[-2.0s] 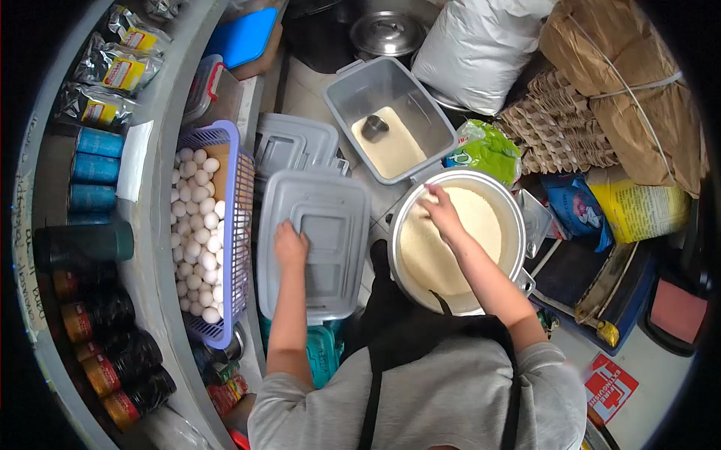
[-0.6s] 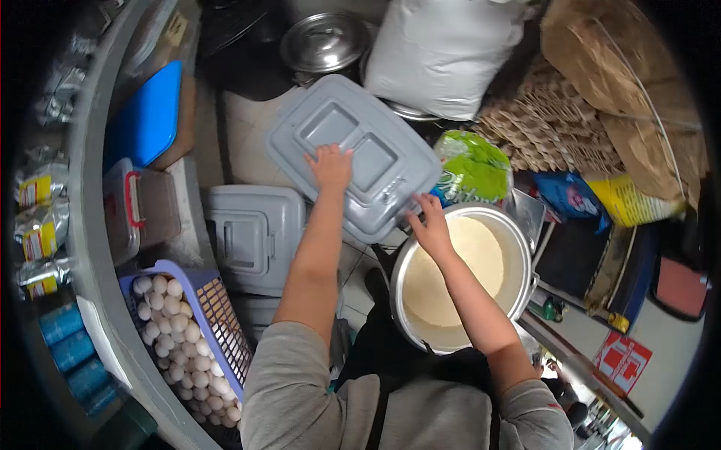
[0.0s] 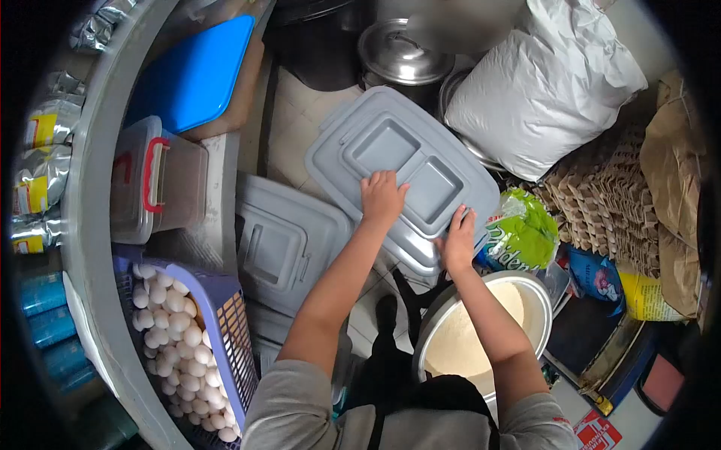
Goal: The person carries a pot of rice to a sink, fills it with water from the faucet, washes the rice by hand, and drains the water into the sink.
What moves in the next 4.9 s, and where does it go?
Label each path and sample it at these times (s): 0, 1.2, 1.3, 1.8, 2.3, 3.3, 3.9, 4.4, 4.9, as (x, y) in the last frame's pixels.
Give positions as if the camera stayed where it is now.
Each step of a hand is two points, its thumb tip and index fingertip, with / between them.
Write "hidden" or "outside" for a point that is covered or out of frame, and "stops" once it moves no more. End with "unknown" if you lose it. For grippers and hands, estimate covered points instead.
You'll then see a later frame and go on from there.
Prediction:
large metal pot of rice: (482, 335) (482, 335) (482, 335) (483, 338) (460, 321) (489, 435) outside outside outside
gray plastic bin lid: (402, 175) (299, 72) (299, 72) (299, 72) (299, 72) hidden hidden hidden hidden
gray plastic rice bin: (402, 197) (312, 117) (312, 117) (312, 117) (312, 117) hidden hidden hidden hidden
gray lidded storage bin: (287, 245) (284, 214) (288, 204) (341, 230) (359, 280) hidden hidden hidden hidden
left hand: (409, 187)/(395, 176) (297, 205)/(286, 210) (296, 192)/(286, 199) (324, 206)/(297, 203) (467, 279)/(466, 280) (532, 435)/(536, 424) outside outside outside
right hand: (436, 239)/(465, 207) (376, 204)/(378, 186) (425, 233)/(424, 222) (488, 376)/(483, 375) (514, 363)/(508, 363) outside outside outside outside

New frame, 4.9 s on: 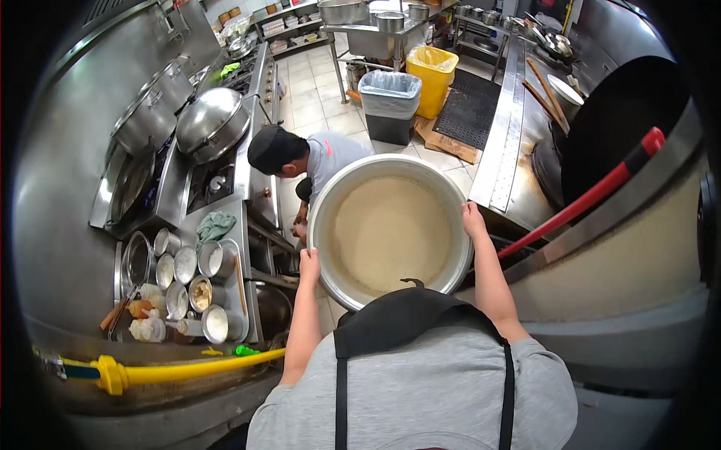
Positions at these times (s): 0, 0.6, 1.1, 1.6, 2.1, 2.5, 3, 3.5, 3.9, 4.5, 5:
large metal pot of rice: (390, 232) (403, 145) (412, 117) (396, 94) (345, 74) (320, 64) (300, 56) (288, 46) (293, 38) (300, 26) (320, 17)
left hand: (314, 247)/(312, 251) (342, 139)/(339, 143) (361, 111)/(357, 115) (353, 98)/(350, 105) (311, 85)/(308, 91) (289, 75)/(286, 81) (277, 62)/(274, 68) (269, 47)/(265, 52) (273, 40)/(269, 44) (283, 24)/(279, 27) (303, 17)/(301, 19)
right hand: (463, 203)/(466, 206) (468, 146)/(470, 151) (462, 116)/(464, 122) (438, 81)/(440, 84) (379, 56)/(381, 59) (348, 48)/(350, 50) (320, 42)/(324, 46) (313, 34)/(316, 38) (318, 28)/(320, 32) (324, 22)/(326, 25) (340, 11)/(342, 14)

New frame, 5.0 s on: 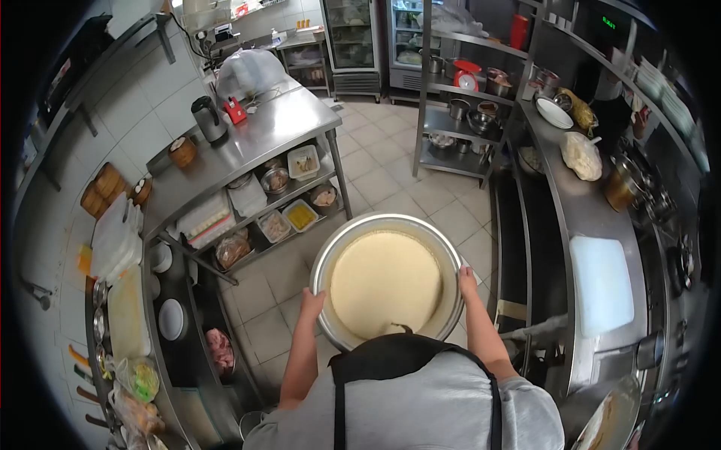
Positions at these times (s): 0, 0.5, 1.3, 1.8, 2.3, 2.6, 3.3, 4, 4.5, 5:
large metal pot of rice: (388, 281) (396, 184) (377, 116) (352, 91) (334, 77) (319, 73) (295, 65) (255, 53) (238, 55) (230, 56)
left hand: (324, 290)/(311, 286) (344, 170)/(337, 173) (343, 115)/(336, 121) (322, 92)/(318, 96) (313, 79)/(309, 83) (300, 75)/(297, 80) (281, 66)/(279, 68) (234, 54)/(239, 55) (218, 59)/(223, 58) (211, 59)/(215, 58)
right hand: (463, 261)/(463, 263) (456, 178)/(457, 184) (411, 92)/(412, 97) (380, 71)/(381, 75) (354, 56)/(356, 59) (337, 53)/(338, 56) (307, 49)/(308, 51) (264, 39)/(265, 41) (246, 40)/(246, 41) (242, 42)/(242, 43)

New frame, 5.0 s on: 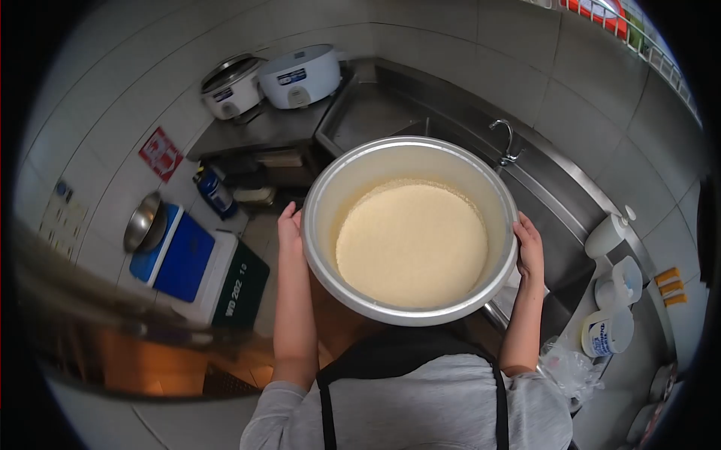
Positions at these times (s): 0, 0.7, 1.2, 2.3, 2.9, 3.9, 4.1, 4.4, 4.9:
large metal pot of rice: (410, 231) (416, 161) (431, 163) (430, 171) stops
left hand: (290, 201)/(316, 203) (350, 112)/(361, 117) (375, 122)/(379, 130) (291, 219)/(290, 220) (282, 224)/(282, 227) (281, 194)/(283, 198) (288, 188)/(290, 192) (303, 189)/(307, 191) (313, 225)/(317, 223)
right hand: (515, 223)/(511, 211) (486, 165)/(494, 168) (486, 170)/(496, 176) (522, 155)/(523, 150) (385, 162)/(385, 164) (374, 203)/(371, 202) (368, 212)/(367, 214) (351, 254)/(356, 252) (351, 325)/(355, 323)

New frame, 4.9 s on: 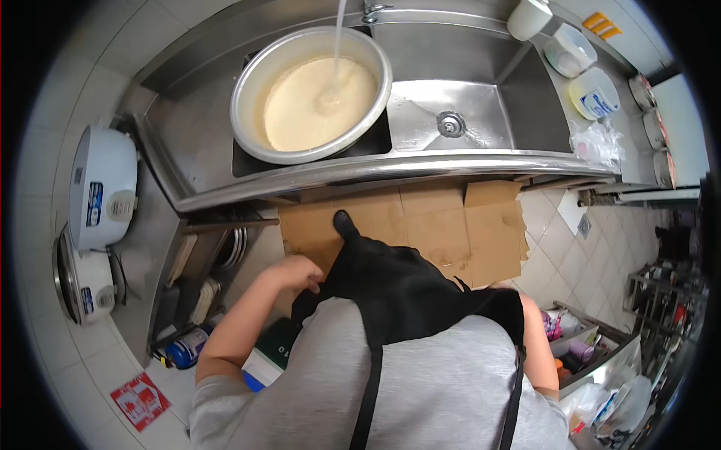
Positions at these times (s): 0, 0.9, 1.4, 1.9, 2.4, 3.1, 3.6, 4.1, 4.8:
chrome gooseneck faucet: (367, 9) (367, 9) outside outside outside outside outside outside outside
left hand: (316, 291)/(314, 283) (420, 161)/(414, 162) (422, 112)/(416, 114) (510, 121)/(501, 112) (563, 94)/(553, 87) (543, 78)/(542, 78) (559, 91)/(551, 86) (511, 149)/(511, 123) (244, 149)/(244, 135)
right hand: (476, 312)/(472, 305) (398, 28)/(403, 22) outside (401, 10)/(397, 17) (397, 20)/(390, 24) (402, 34)/(406, 42) (404, 15)/(401, 20) outside (335, 29)/(341, 32)

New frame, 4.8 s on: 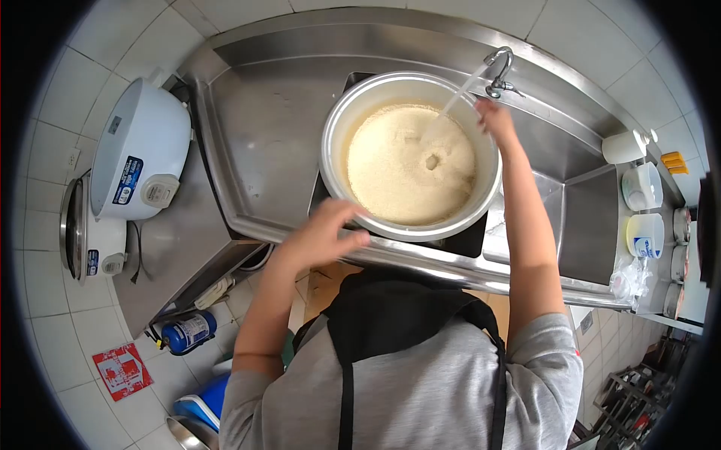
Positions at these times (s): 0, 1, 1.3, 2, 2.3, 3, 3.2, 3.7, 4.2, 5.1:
left hand: (365, 238)/(364, 214) (351, 145)/(327, 125) (351, 153)/(327, 132) (342, 164)/(323, 133) (340, 160)/(321, 133) (342, 164)/(322, 135) (342, 165)/(323, 134) (342, 163)/(323, 135) (341, 160)/(322, 134) (340, 157)/(322, 132)
right hand: (473, 105)/(475, 107) (413, 151)/(427, 143) (403, 186)/(408, 173) (419, 115)/(413, 120) (369, 145)/(370, 152) (408, 203)/(403, 198) (380, 175)/(381, 171) (435, 158)/(444, 160) (372, 174)/(361, 181) (434, 113)/(434, 122)

